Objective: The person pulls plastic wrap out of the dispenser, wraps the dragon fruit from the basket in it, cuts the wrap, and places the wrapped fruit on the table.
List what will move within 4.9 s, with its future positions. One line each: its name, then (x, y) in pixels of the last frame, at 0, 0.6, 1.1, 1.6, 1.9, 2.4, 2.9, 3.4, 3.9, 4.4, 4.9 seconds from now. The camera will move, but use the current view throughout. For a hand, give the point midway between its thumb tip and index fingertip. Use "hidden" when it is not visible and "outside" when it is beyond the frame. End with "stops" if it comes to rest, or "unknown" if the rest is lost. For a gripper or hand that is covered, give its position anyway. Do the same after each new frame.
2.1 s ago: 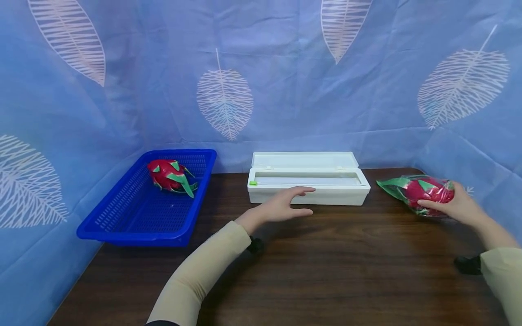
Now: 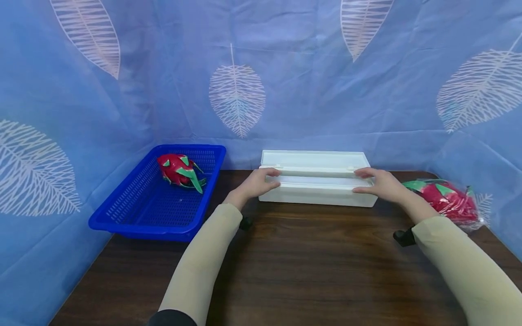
clear plastic wrap sheet: hidden (314, 174) (315, 174) (314, 173) (313, 171) (314, 168) (314, 161) (315, 156) (316, 151) (316, 146) (314, 140)
left hand: (287, 178) (286, 178) (286, 176) (283, 174) (282, 170) (282, 162) (280, 151) (279, 140) (279, 128) (280, 121) (276, 111)
right hand: (359, 181) (357, 176) (358, 175) (358, 172) (356, 168) (358, 160) (361, 149) (365, 136) (368, 126) (369, 124) (368, 109)

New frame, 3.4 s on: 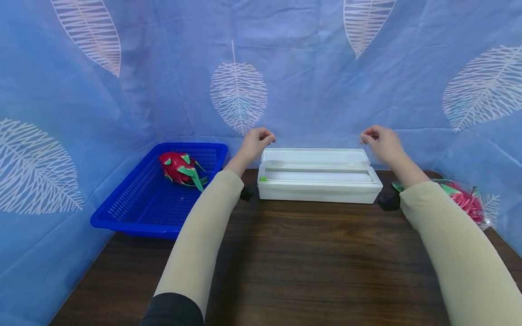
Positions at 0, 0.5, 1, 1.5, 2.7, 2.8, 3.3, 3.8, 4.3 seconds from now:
clear plastic wrap sheet: (317, 156) (319, 150) (318, 146) (317, 139) (319, 129) (319, 128) (322, 124) (323, 118) (324, 113)
left hand: (281, 139) (281, 127) (281, 120) (278, 110) (273, 90) (273, 88) (274, 77) (274, 64) (270, 57)
right hand: (368, 135) (372, 125) (373, 123) (372, 108) (384, 84) (385, 82) (393, 69) (401, 57) (407, 48)

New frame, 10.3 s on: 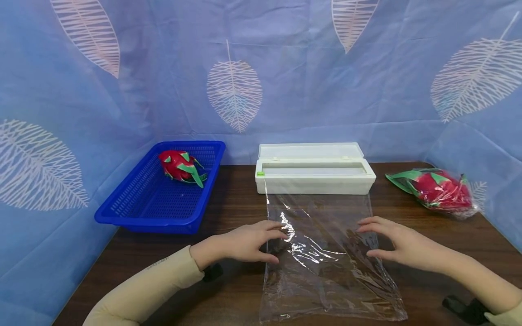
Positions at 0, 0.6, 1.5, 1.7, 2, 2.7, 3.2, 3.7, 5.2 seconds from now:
left hand: (290, 252) (282, 256) (274, 247) (266, 233) (244, 197) (196, 150) (189, 147) (190, 157) (188, 168)
right hand: (368, 246) (372, 256) stops

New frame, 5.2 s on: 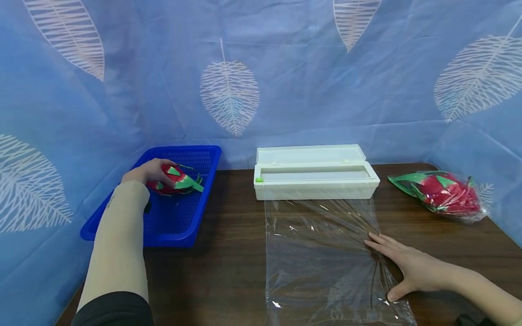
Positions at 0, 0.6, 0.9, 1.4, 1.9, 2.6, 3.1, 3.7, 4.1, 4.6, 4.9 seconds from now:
red dragon fruit with green leaves: (171, 179) (165, 182) (163, 186) (164, 186) (164, 186) (161, 175) (161, 158) (201, 147) (250, 161) (297, 194) (311, 209)
left hand: (181, 174) (173, 175) (171, 178) (172, 181) (173, 181) (170, 169) (167, 153) (207, 142) (254, 157) (301, 191) (315, 207)

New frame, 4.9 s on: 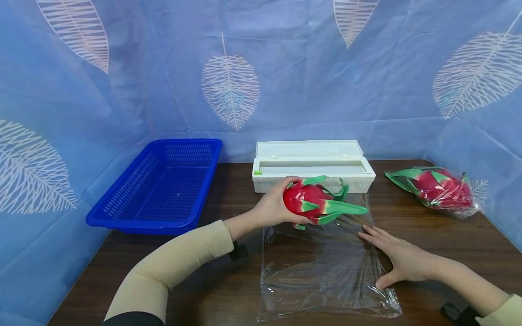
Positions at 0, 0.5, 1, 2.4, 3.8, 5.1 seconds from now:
red dragon fruit with green leaves: (308, 201) (312, 214) (313, 217) (306, 215) stops
clear plastic wrap sheet: (321, 251) (321, 251) (321, 251) (320, 251) (325, 224) (318, 209)
left hand: (312, 200) (318, 212) (318, 216) (271, 307) (269, 225) (277, 199)

